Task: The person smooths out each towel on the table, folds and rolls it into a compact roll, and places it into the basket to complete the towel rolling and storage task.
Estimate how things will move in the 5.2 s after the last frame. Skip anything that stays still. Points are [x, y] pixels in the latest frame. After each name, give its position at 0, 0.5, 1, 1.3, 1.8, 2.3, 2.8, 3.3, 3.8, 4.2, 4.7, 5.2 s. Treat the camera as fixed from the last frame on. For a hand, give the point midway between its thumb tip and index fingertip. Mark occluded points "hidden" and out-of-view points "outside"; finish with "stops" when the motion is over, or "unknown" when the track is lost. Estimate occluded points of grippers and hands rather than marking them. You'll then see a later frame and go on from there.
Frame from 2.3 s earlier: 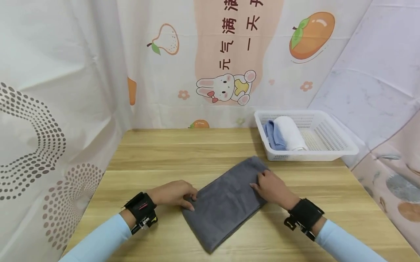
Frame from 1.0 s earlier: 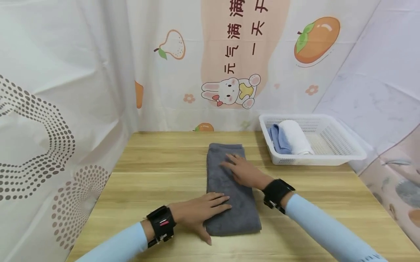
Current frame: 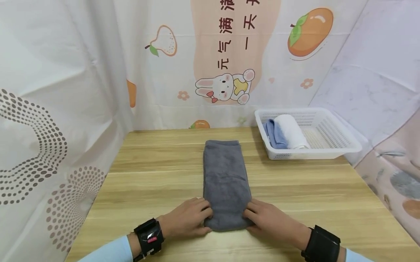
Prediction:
dark gray towel: [226, 184] [226, 181] [225, 180] [225, 180] [224, 175] stops
left hand: [215, 227] [213, 211] [216, 208] [217, 212] [216, 199] [214, 195] [217, 199] [214, 193] [213, 185] [212, 187] [215, 186] [216, 192]
right hand: [249, 226] [250, 211] [249, 210] [251, 213] [250, 197] [250, 190] [247, 193] [247, 189] [246, 183] [248, 185] [247, 187] [248, 192]

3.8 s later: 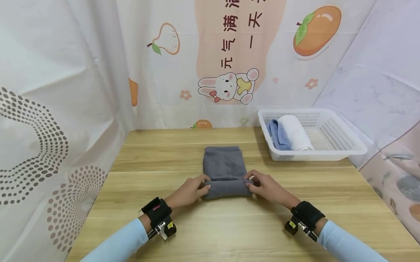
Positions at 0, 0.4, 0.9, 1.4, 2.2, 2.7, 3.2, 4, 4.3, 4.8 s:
left hand: [215, 186] [214, 188] [218, 188] [219, 193] [219, 192] [217, 186] [218, 195] [213, 190] [215, 186] [218, 193]
right hand: [249, 185] [250, 186] [250, 188] [251, 193] [251, 184] [251, 187] [250, 187] [244, 183] [247, 184] [244, 188]

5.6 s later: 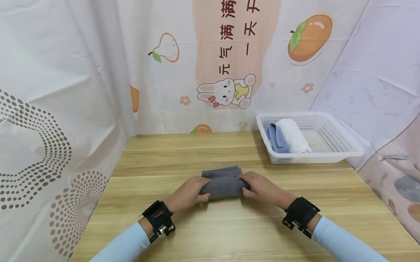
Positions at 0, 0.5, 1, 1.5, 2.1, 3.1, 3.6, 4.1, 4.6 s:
right hand: [244, 185] [241, 183] [241, 187] [241, 189] [239, 190] [225, 190] [226, 187] [231, 185] [232, 182]

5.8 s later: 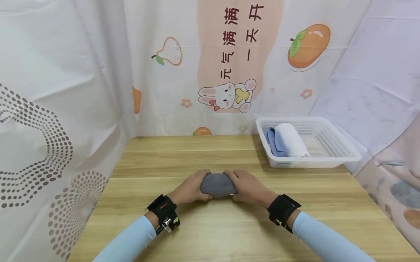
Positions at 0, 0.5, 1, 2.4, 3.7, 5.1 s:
dark gray towel: [219, 185] [261, 158] [279, 140] [288, 134] [304, 130] [315, 130]
left hand: [216, 186] [246, 174] [281, 161] stops
right hand: [232, 185] [278, 165] [294, 152] [304, 144] [318, 140] [330, 141]

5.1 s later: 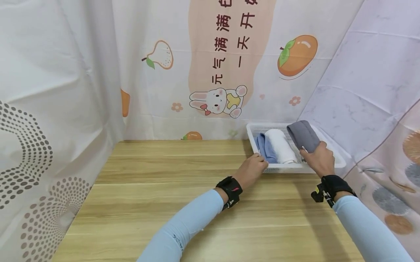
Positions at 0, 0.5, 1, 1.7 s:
right hand: [318, 148] [320, 148] [317, 152] [310, 159]

